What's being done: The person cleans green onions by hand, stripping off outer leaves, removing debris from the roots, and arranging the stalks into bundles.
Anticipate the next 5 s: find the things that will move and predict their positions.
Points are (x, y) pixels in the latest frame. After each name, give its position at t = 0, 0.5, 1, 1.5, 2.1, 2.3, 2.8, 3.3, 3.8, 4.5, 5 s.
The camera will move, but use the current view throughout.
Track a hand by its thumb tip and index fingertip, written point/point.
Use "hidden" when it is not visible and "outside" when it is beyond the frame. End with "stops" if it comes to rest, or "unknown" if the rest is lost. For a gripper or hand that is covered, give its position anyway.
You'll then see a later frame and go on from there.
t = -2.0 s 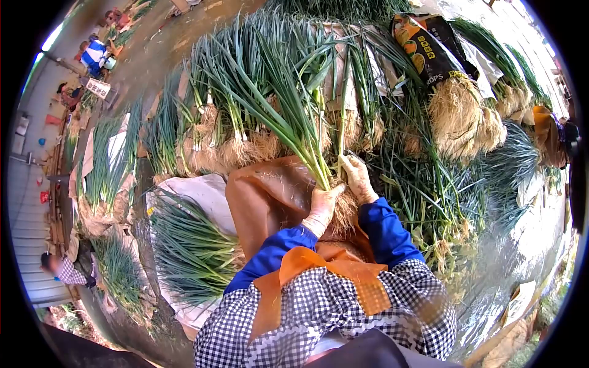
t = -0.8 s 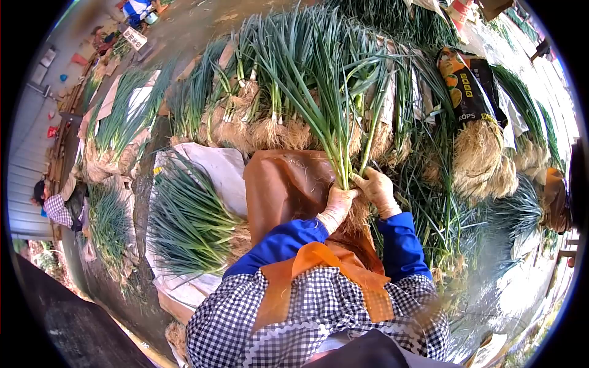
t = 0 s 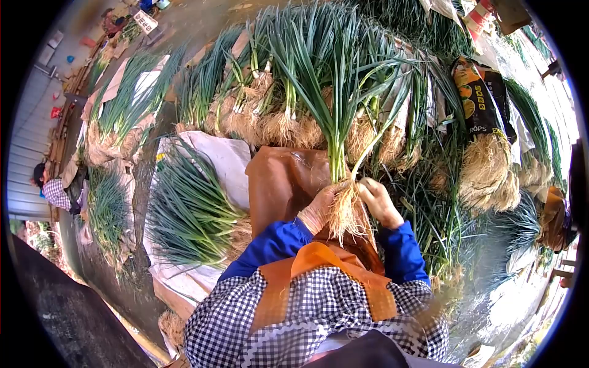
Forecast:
bunch of green onions: (337, 138) (330, 127) (291, 102) (242, 93) (289, 144) (286, 145) (287, 144) (282, 150) (277, 151) (285, 147) (293, 149)
green onion stalk with roots: hidden hidden hidden (338, 85) (349, 139) (349, 140) (343, 134) (339, 140) (333, 136) (338, 135) (350, 141)
left hand: (344, 184)/(353, 183) (350, 192)/(351, 185) (253, 141)/(265, 123) (271, 126)/(277, 117) (338, 190)/(342, 184) (337, 193)/(337, 185) (329, 181)/(337, 176) (325, 188)/(333, 177) (323, 180)/(335, 172) (323, 193)/(334, 190) (330, 186)/(338, 178)
right hand: (359, 189)/(359, 193) (347, 194)/(351, 195) (369, 188)/(372, 188) (331, 89)/(333, 95) (356, 173)/(355, 174) (355, 143)/(360, 145) (379, 232)/(376, 239) (348, 142)/(352, 143) (407, 210)/(411, 209) (339, 142)/(327, 149) (382, 216)/(389, 217)

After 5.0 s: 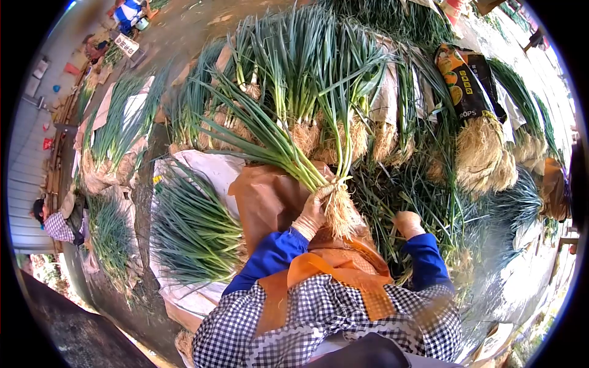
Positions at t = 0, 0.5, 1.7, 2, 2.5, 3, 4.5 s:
bunch of green onions: (290, 156) (291, 158) (282, 155) (279, 157) (274, 143) (299, 160) (290, 158)
green onion stalk with roots: (343, 143) (342, 139) (330, 137) (339, 135) hidden hidden hidden
thick green onion stalk: hidden hidden hidden (352, 98) (361, 94) (353, 142) (348, 137)
left hand: (330, 188)/(336, 179) (327, 182)/(335, 178) (322, 187)/(328, 183) (323, 187)/(324, 182) (305, 188)/(314, 165) (337, 191)/(341, 187) (316, 187)/(324, 184)
right hand: (383, 210)/(390, 211) (336, 177)/(346, 187) (335, 174)/(336, 177) (341, 168)/(338, 173) (347, 117)/(356, 119) (354, 177)/(352, 177) (342, 151)/(330, 146)

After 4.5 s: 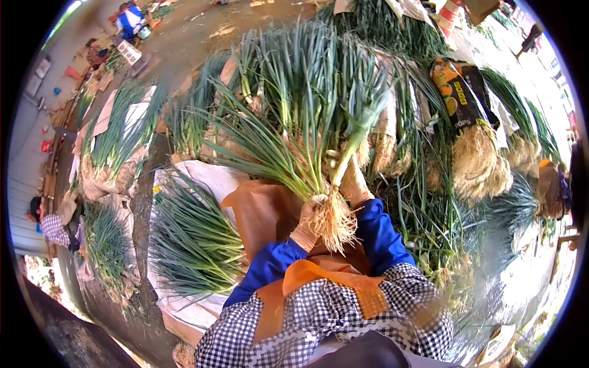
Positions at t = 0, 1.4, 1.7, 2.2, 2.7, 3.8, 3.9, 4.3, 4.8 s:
bunch of green onions: (296, 167) (286, 167) (285, 168) (292, 171) (293, 172) (283, 172) (279, 168) (259, 131) (305, 164)
thick green onion stalk: (352, 147) (329, 144) (329, 140) (336, 154) (332, 158) (341, 162) (325, 156) hidden hidden
leafy green onion stalk: hidden hidden hidden hidden hidden hidden (354, 109) (354, 109) (352, 140)
green onion leaf: hidden hidden hidden hidden hidden (396, 102) (435, 102) hidden hidden
left hand: (322, 196)/(329, 193) (321, 196)/(326, 190) (321, 205)/(327, 197) (332, 206)/(335, 202) (334, 203)/(337, 198) (314, 206)/(319, 202) (303, 204)/(309, 198) (271, 169)/(281, 155) (336, 197)/(342, 191)
right hand: (346, 161)/(334, 157) (359, 212)/(365, 212) (326, 169)/(324, 166) (335, 173)/(341, 163) (339, 140)/(341, 136) (403, 106)/(404, 107) (440, 116)/(444, 119) (385, 144)/(388, 144) (352, 170)/(353, 169)

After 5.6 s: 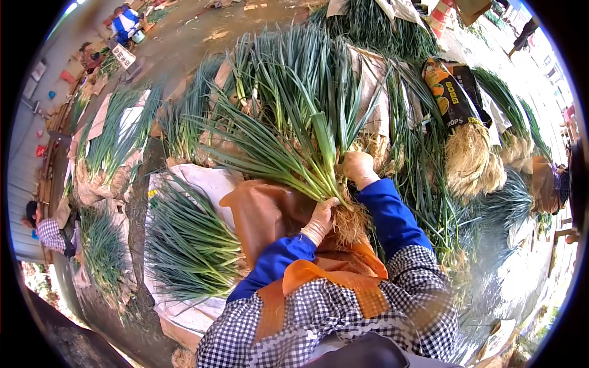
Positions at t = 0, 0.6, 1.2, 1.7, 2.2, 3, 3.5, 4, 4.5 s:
leafy green onion stalk: (344, 138) (343, 142) (341, 144) (340, 143) (346, 145) (335, 147) (332, 140) stops
left hand: (336, 199)/(339, 194) (326, 195)/(334, 190) (320, 193)/(330, 186) (323, 192)/(328, 183) (322, 196)/(329, 189) (320, 191)/(327, 186) (315, 188)/(325, 185) (310, 194)/(322, 187) (317, 192)/(328, 182)
right hand: (337, 165)/(350, 163) (381, 200)/(384, 202) (362, 185)/(358, 191) (339, 169)/(337, 170) (355, 175)/(353, 177) (339, 160)/(332, 167) (393, 181)/(395, 183) (331, 174)/(326, 174) (344, 166)/(337, 165)

